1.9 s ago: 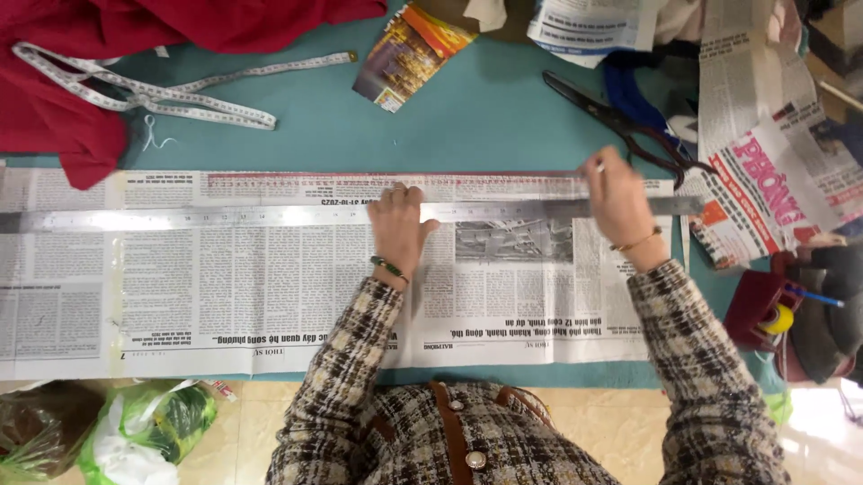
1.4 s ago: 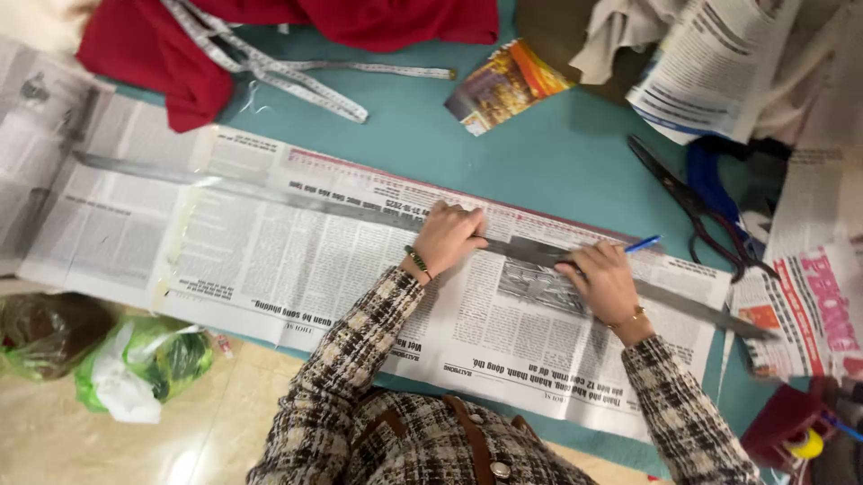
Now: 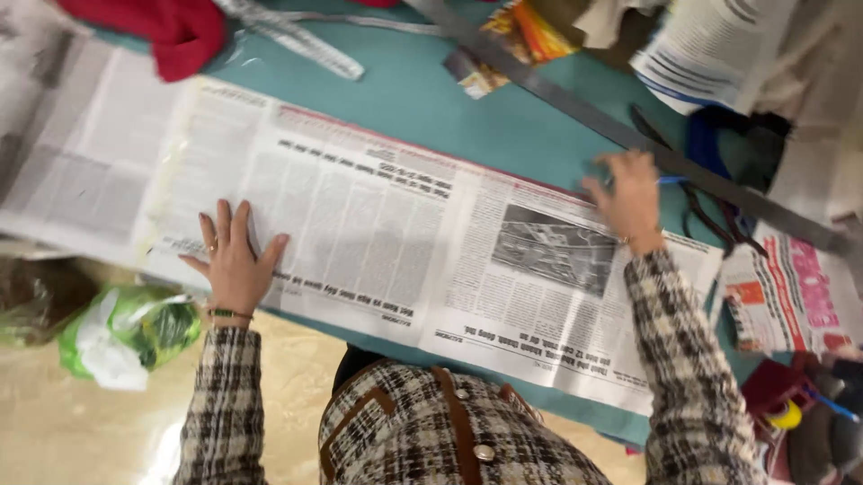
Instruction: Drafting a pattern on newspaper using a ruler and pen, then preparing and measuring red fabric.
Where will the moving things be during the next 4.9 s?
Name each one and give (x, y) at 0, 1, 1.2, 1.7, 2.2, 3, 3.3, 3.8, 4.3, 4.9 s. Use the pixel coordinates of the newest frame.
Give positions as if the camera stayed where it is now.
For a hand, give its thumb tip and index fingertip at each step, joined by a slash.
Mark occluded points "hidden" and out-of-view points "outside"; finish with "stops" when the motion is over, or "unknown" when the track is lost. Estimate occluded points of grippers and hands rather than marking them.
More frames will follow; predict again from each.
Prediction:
long curved steel ruler: (593, 119) (548, 91) stops
clear plastic ruler with red markings: (465, 164) (462, 162) (462, 155) (424, 207) (351, 284) (249, 296) (275, 322) (262, 322) stops
blue ballpoint pen: (657, 181) (595, 226) (594, 218) (576, 245) (477, 294) (441, 300) stops
left hand: (284, 238)/(247, 202) (143, 203)/(102, 181) (263, 212)/(250, 182) (319, 205)/(319, 172) (285, 265)/(302, 271) (195, 325)/(199, 336) (270, 336)/(260, 337) (257, 323)/(245, 329) stops
right hand: (590, 179)/(602, 159) (532, 203)/(551, 179) (530, 194)/(555, 176) (502, 248)/(512, 244) (422, 309)/(426, 299) (380, 314)/(384, 293) (382, 313)/(384, 290) (383, 312)/(384, 290) (384, 314)/(383, 291) (384, 315)/(386, 282)

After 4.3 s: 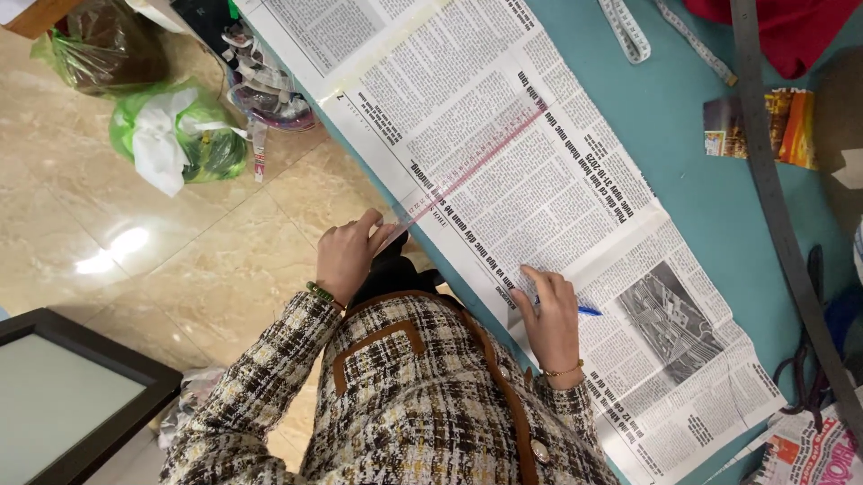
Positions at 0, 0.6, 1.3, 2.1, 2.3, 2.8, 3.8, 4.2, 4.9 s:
clear plastic ruler with red markings: (402, 229) (400, 229) (503, 212) (621, 192) (629, 200) (682, 213) (675, 227) (669, 236) (652, 240)
blue ballpoint pen: (576, 309) (575, 311) (678, 399) (722, 410) (806, 421) (793, 381) (771, 355) (759, 333) (752, 318)
right hand: (513, 290)/(522, 269) (511, 290)/(528, 263) (646, 353)/(673, 343) (685, 359)/(715, 350) (803, 403)/(807, 389) (797, 375)/(790, 376) (774, 346)/(768, 354) (760, 325)/(757, 332) (736, 301)/(743, 313)

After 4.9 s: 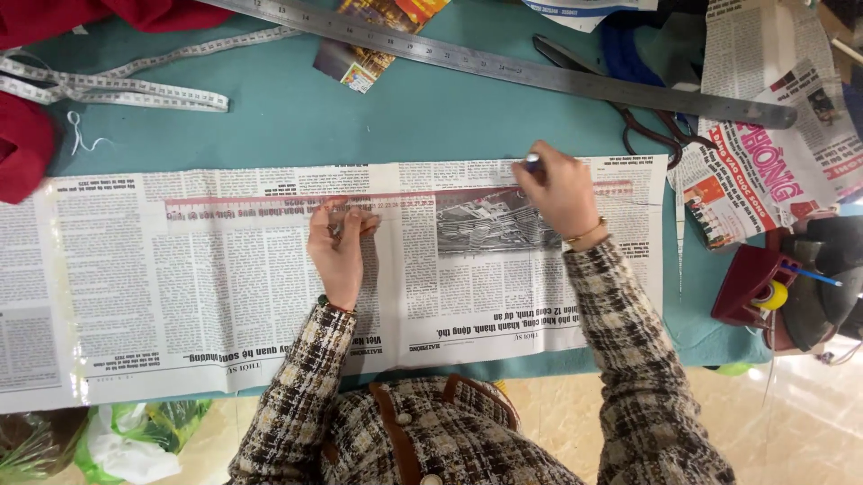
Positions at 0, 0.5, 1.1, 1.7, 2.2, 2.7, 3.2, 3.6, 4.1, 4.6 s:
clear plastic ruler with red markings: (402, 201) (406, 207) (338, 222) (286, 221) (305, 219) (304, 224) (294, 234) (169, 250) (161, 239) (171, 234)
blue ballpoint pen: (533, 167) (544, 161) (529, 162) (518, 174) (398, 189) (360, 183) (499, 170) (404, 191) (383, 193) (327, 197)
left hand: (351, 212)/(340, 197) (354, 219)/(347, 206) (296, 233)/(280, 224) (244, 226)/(224, 230) (242, 228)/(224, 233) (241, 232)/(228, 237) (225, 243)/(207, 246) (113, 259)/(93, 268) (121, 246)/(102, 253) (118, 245)/(103, 254)
right hand: (508, 169)/(524, 169) (521, 162)/(530, 162) (512, 160)/(517, 161) (502, 172)/(511, 175) (387, 196)/(394, 191) (348, 189)/(360, 183) (479, 165)/(486, 169) (391, 191)/(394, 192) (371, 193)/(376, 195) (306, 198)/(318, 198)

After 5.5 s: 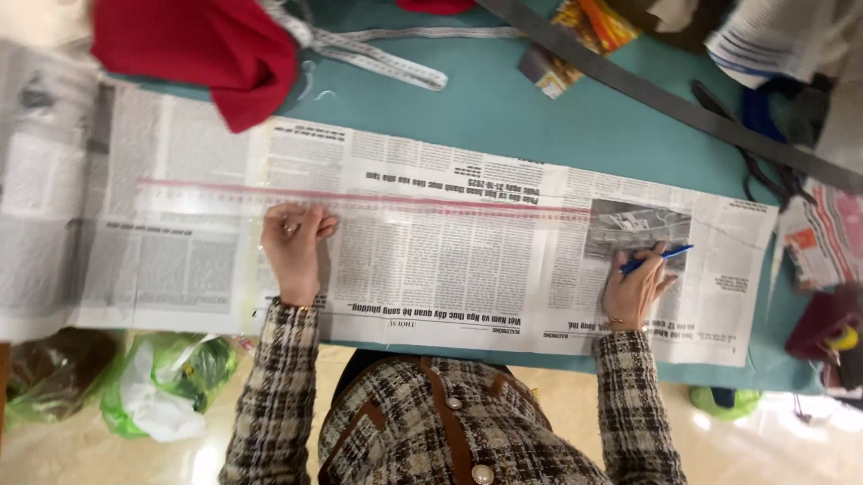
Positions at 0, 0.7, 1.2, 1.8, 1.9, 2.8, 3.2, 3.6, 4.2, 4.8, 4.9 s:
clear plastic ruler with red markings: (371, 206) (296, 188) (302, 179) (316, 177) (314, 177) (339, 219) (317, 197) (318, 186) (319, 187) (317, 180) (319, 180)
blue ballpoint pen: (655, 257) (633, 221) (543, 182) (421, 173) (467, 174) (484, 226) (492, 211) (492, 200) stops
left hand: (321, 203)/(306, 207) (254, 179)/(235, 188) (266, 175)/(251, 181) (265, 170)/(253, 175) (266, 173)/(253, 176) (269, 217)/(259, 215) (226, 196)/(175, 174) (243, 185)/(173, 166) (240, 177)/(164, 162) (253, 175)/(162, 152) (251, 173)/(164, 153)
right hand: (616, 250)/(636, 255) (623, 215)/(617, 209) (539, 172)/(542, 181) (412, 166)/(421, 172) (453, 170)/(462, 174) (440, 248)/(429, 215) (446, 233)/(448, 205) (444, 214)/(449, 192) stops

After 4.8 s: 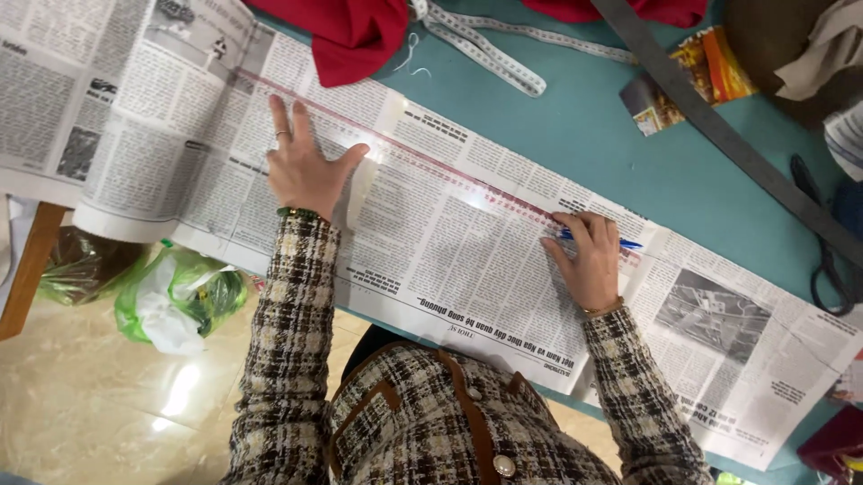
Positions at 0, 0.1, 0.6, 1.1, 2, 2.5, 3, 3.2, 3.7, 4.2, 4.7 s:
clear plastic ruler with red markings: (431, 170) (434, 170) (439, 174) (439, 175) (440, 167) (440, 174) (448, 174) (459, 195) (526, 274) (530, 272) (561, 230)
blue ballpoint pen: (601, 240) (602, 238) (424, 110) (320, 85) (555, 196) (324, 67) (489, 166) (653, 252) (625, 321) (651, 316) (757, 301)
left hand: (370, 146)/(296, 100) (369, 143)/(297, 101) (370, 152)/(297, 106) (378, 145)/(299, 107) (381, 152)/(301, 108) (386, 142)/(299, 100) (379, 152)/(299, 105) (394, 175)/(320, 128) (453, 261)/(428, 224) (434, 248)/(430, 246) (440, 198)/(425, 187)
right hand: (545, 240)/(556, 217) (546, 238)/(556, 217) (439, 113)/(423, 104) (325, 83)/(318, 77) (551, 197)/(549, 192) (318, 57)/(319, 66) (497, 168)/(495, 158) (636, 249)/(634, 241) (562, 312)/(586, 290) (592, 304)/(598, 280) (790, 284)/(744, 270)

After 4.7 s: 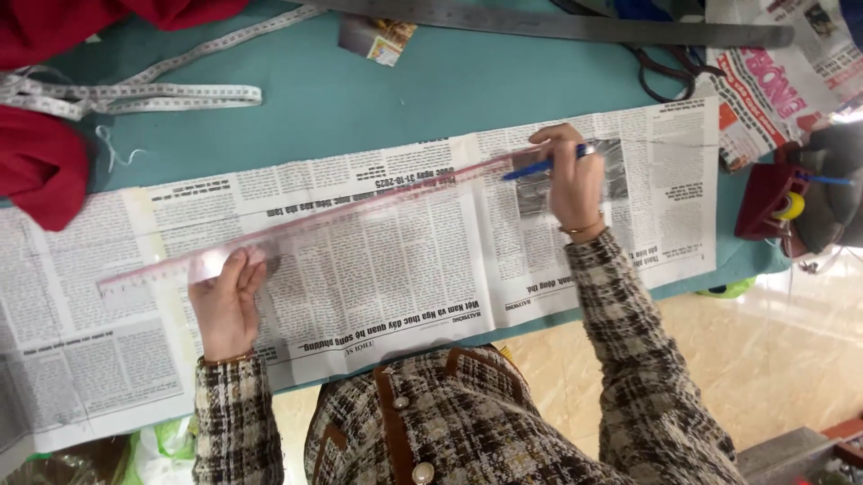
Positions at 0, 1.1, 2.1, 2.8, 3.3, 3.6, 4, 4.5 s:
clear plastic ruler with red markings: (351, 216) (335, 209) (343, 207) (416, 217) (421, 214) (526, 241) (592, 254) (516, 259)
blue ballpoint pen: (547, 163) (458, 166) (355, 192) (536, 308) (695, 280) (724, 297) (664, 269) (594, 289)
left hand: (243, 256)/(222, 255) (231, 234)/(213, 238) (236, 230)/(218, 235) (303, 240)/(304, 230) (328, 253)/(319, 246) (453, 262)/(452, 258) (515, 256)/(510, 252) (447, 235)/(437, 220)
right hand: (555, 134)/(526, 142) (435, 170)/(444, 168) (337, 202)/(344, 193) (506, 299)/(512, 275) (675, 275)/(695, 253) (698, 287)/(722, 261) (634, 269)/(647, 243) (568, 296)/(576, 271)

